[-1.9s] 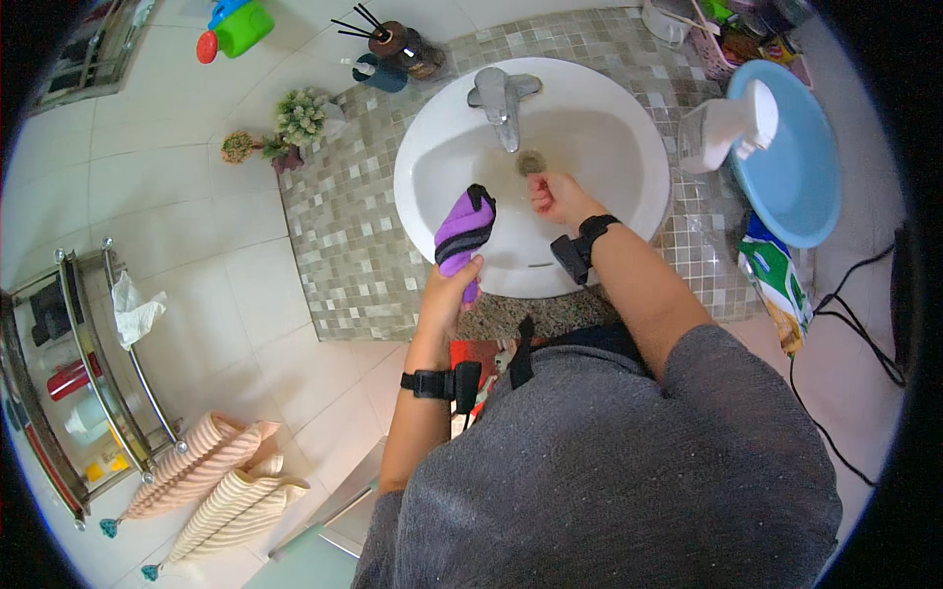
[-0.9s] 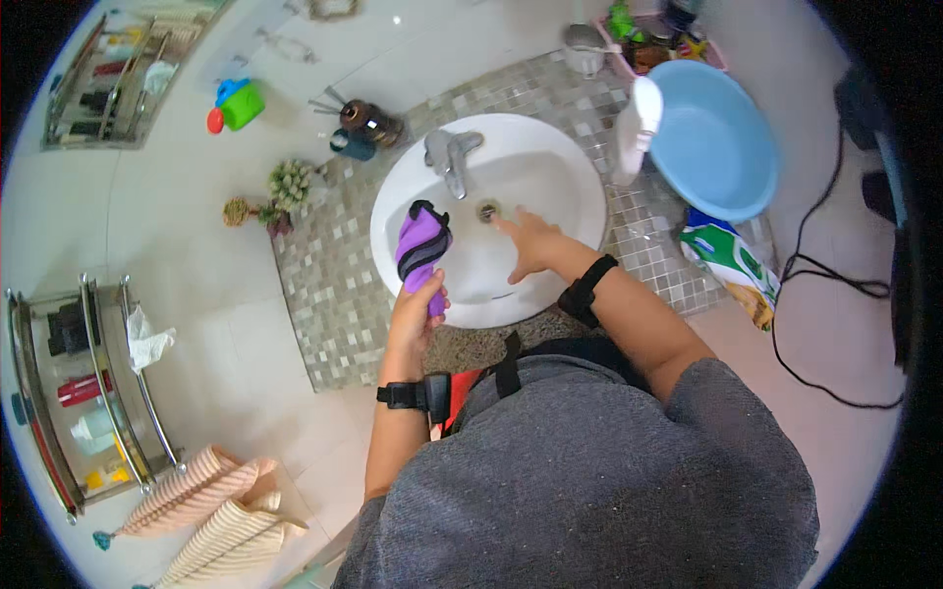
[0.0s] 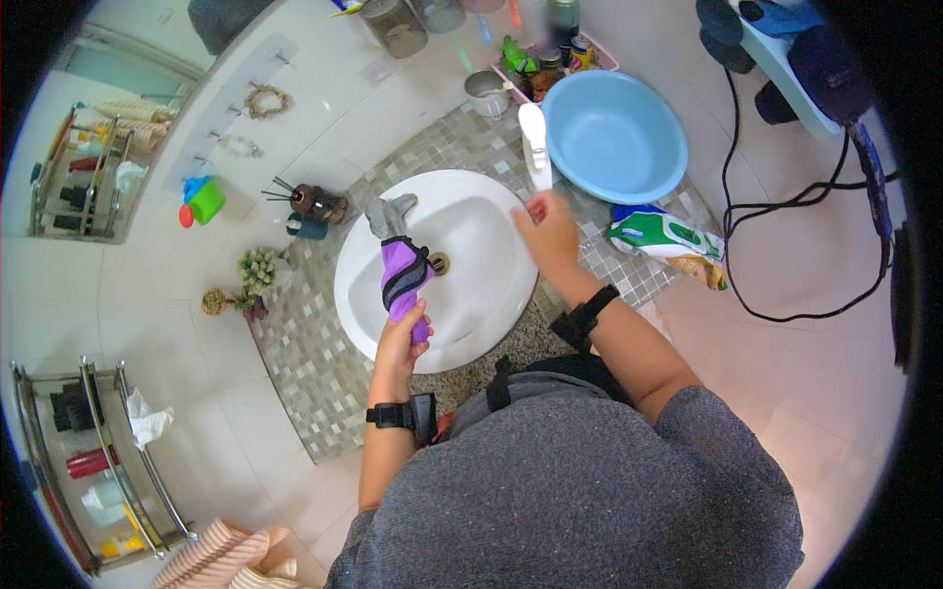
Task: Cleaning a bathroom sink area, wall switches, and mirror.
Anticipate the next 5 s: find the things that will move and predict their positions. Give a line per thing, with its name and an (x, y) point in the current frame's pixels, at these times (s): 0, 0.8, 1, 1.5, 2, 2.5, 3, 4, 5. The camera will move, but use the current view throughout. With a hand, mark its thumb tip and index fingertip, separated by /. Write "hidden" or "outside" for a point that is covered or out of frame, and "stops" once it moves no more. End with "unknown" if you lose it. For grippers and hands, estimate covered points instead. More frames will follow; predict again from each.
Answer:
purple cleaning cloth with black trim: (404, 280) (368, 333) (374, 348) (378, 339) (406, 292) (457, 242) (440, 265) (427, 282) (440, 300)
white spray bottle: (535, 147) (350, 269) (294, 308) (282, 306) stops
left hand: (420, 301)/(419, 307) (385, 342)/(396, 348) (385, 346)/(402, 351) (395, 339)/(414, 343) (426, 310)/(436, 307) (453, 308)/(412, 271) (410, 291)/(406, 282) (410, 277)/(409, 279) (402, 322)/(394, 315)
right hand: (513, 219)/(531, 200) (342, 243)/(345, 229) (291, 285)/(290, 277) (283, 307)/(284, 296) (421, 293)/(420, 274) (470, 243)/(463, 223) (470, 244)/(461, 226) (449, 242)/(442, 239) (443, 244)/(441, 240)

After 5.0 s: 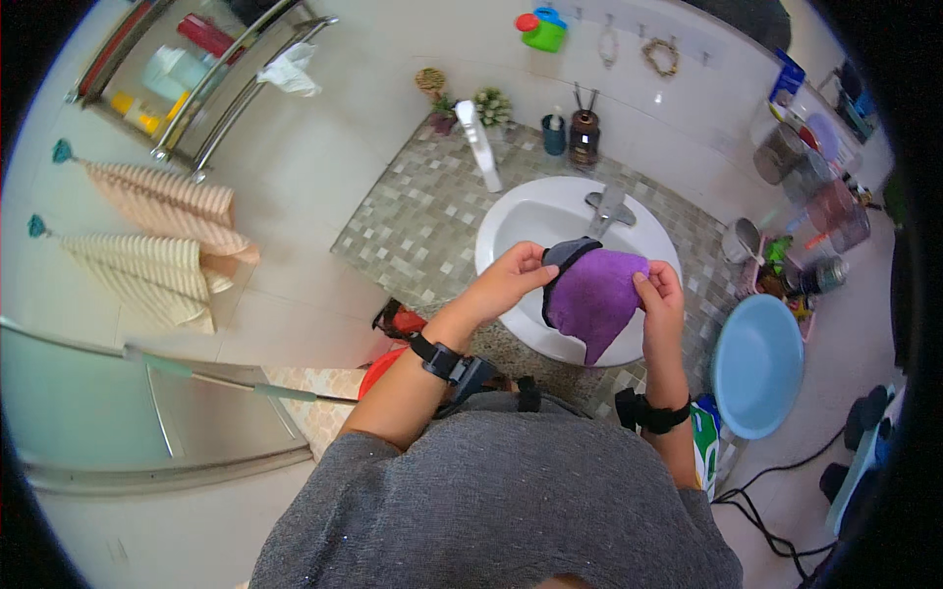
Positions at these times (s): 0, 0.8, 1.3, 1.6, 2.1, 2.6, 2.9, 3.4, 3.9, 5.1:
purple cleaning cloth with black trim: (592, 296) (472, 315) (363, 354) (348, 376) (339, 382) (350, 387) (347, 390) (367, 379) (362, 394) (360, 394)
left hand: (559, 273)/(557, 261) (432, 289)/(437, 294) (324, 352)/(327, 337) (299, 378)/(299, 372) (299, 383)/(295, 369) (305, 386)/(301, 372) (302, 379)/(303, 370) (311, 374)/(313, 364) (322, 384)/(322, 374) (321, 377)/(323, 370)
right hand: (639, 275)/(640, 271) (511, 278)/(515, 274) (407, 311)/(412, 288) (371, 321)/(371, 297) (367, 334)/(363, 309) (376, 338)/(372, 327) (369, 343)/(368, 337) (399, 321)/(397, 316) (382, 338)/(380, 340) (375, 351)/(369, 353)

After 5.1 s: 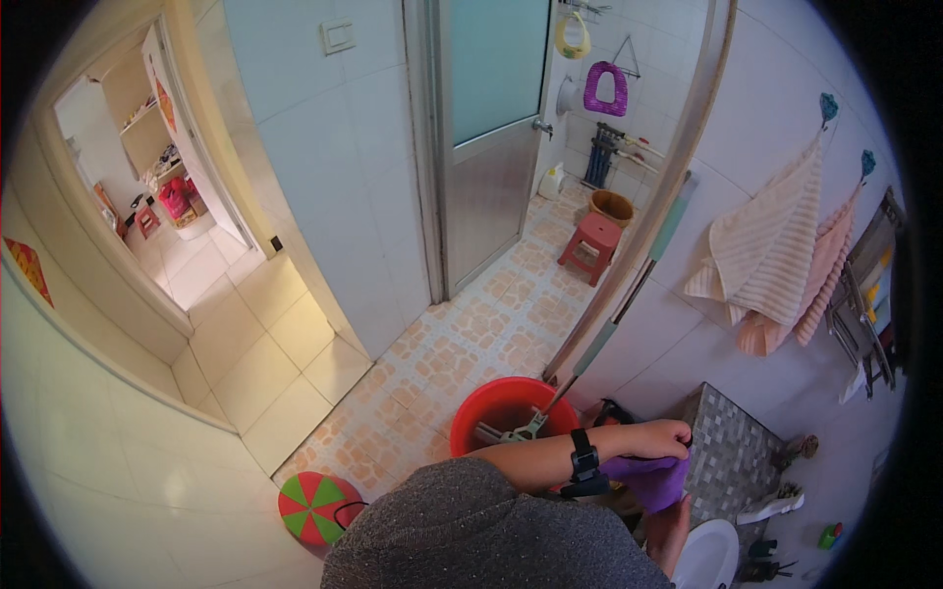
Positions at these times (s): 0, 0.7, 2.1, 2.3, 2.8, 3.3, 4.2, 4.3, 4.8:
purple cleaning cloth with black trim: (648, 479) (660, 483) (652, 484) (653, 483) (651, 479) (647, 482) (620, 463) (619, 468) (613, 507)
left hand: (685, 457)/(682, 450) (687, 452)/(680, 448) (675, 461)/(687, 440) (674, 457)/(685, 437) (678, 452)/(683, 433) (679, 454)/(681, 439) (633, 444)/(647, 408) (628, 448)/(645, 410) (598, 490)/(614, 478)
right hand: (692, 496)/(677, 478) (711, 509)/(708, 501) (702, 517)/(705, 514) (707, 516)/(708, 513) (709, 512)/(709, 509) (701, 514)/(702, 511) (643, 495)/(661, 472) (639, 495)/(655, 472) (634, 521)/(645, 509)

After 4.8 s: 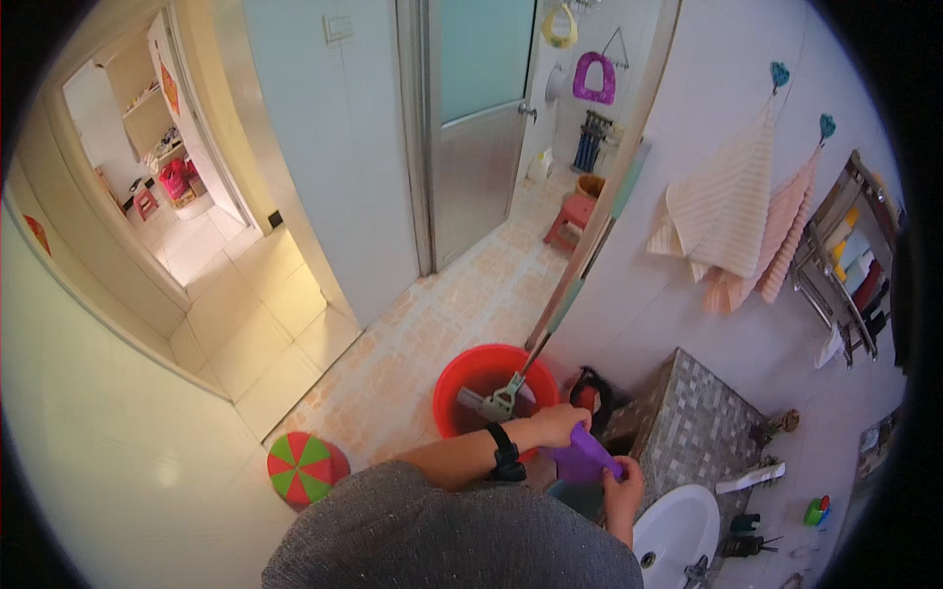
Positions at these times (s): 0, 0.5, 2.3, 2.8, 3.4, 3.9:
purple cleaning cloth with black trim: (584, 458) (577, 467) (490, 209) (505, 159) (430, 68) (308, 182)
left hand: (568, 440)/(583, 428) (573, 433)/(585, 412) (327, 392)/(323, 387) (342, 282)/(343, 295) (347, 356)/(350, 364) (402, 424)/(401, 428)
right hand: (604, 473)/(616, 462) (620, 469)/(609, 461) (517, 185)/(496, 189) (536, 142)/(522, 147) (455, 53)/(445, 54) (324, 189)/(298, 176)

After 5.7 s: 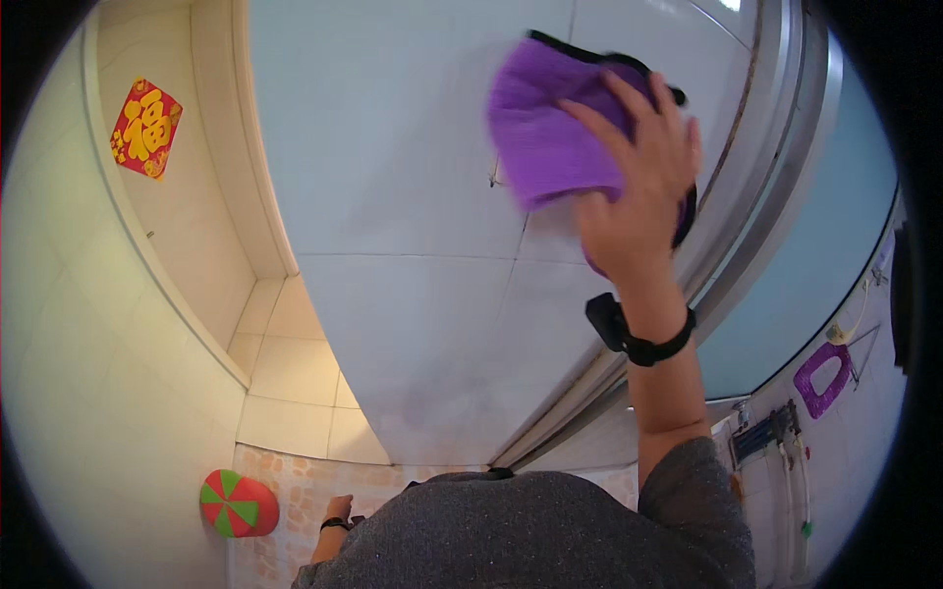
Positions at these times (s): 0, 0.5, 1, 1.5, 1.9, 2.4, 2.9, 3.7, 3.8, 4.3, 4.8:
purple cleaning cloth with black trim: (567, 130) (656, 229) (610, 298) (716, 251) (655, 200) (661, 230) (645, 244) (642, 258) (628, 252) (636, 260) (640, 257)
left hand: (347, 503)/(349, 501) (282, 489)/(279, 488) (438, 221)/(492, 179) (462, 132)/(545, 134) (460, 140)/(551, 134) (486, 186)/(562, 180) (512, 209)/(573, 183) (530, 232)/(570, 188) stops
right hand: (602, 178)/(576, 109) (677, 231)/(666, 189) (634, 252)/(618, 233) (751, 246)/(781, 239) (644, 185)/(659, 182) (661, 150)/(635, 115) (652, 155)/(620, 111) (654, 135)/(638, 118) (639, 132)/(624, 118) (642, 164)/(605, 130) (645, 172)/(609, 137)

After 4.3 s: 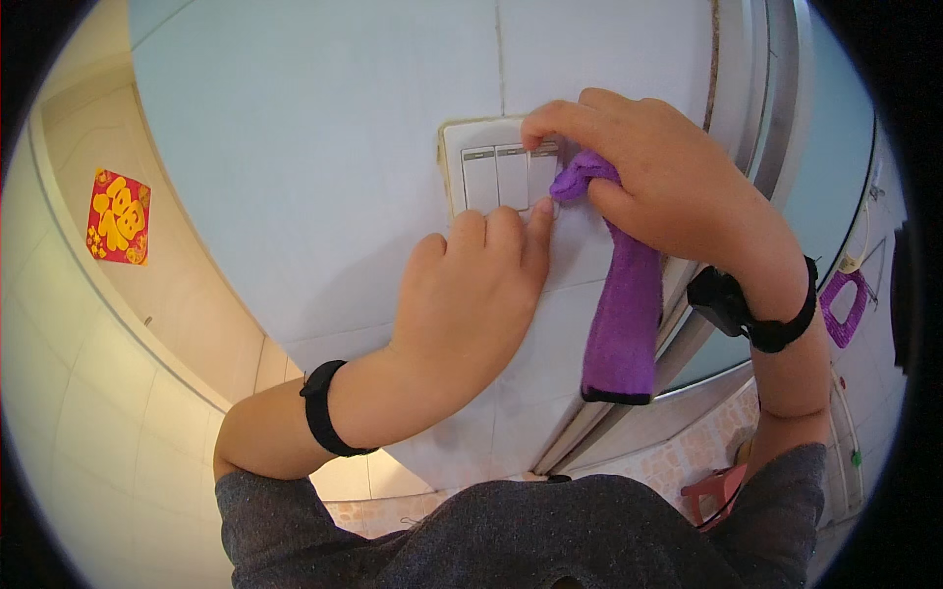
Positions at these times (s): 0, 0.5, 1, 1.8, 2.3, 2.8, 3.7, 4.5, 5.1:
purple cleaning cloth with black trim: (625, 283) (629, 276) (628, 280) (626, 280) (626, 282) (632, 286) (630, 281) (624, 284) (623, 255)
left hand: (511, 264)/(542, 212) (505, 266)/(538, 216) (496, 277)/(538, 217) (477, 276)/(531, 215) (474, 275)/(528, 216) (479, 277)/(528, 215) (479, 278)/(534, 216) (473, 278)/(529, 209) (483, 281)/(534, 208)
right hand: (612, 170)/(562, 143) (617, 176)/(569, 149) (613, 183)/(562, 145) (618, 180)/(560, 145) (625, 187)/(569, 149) (631, 196)/(578, 150) (626, 189)/(564, 153) (617, 194)/(592, 162) (588, 138)/(583, 113)

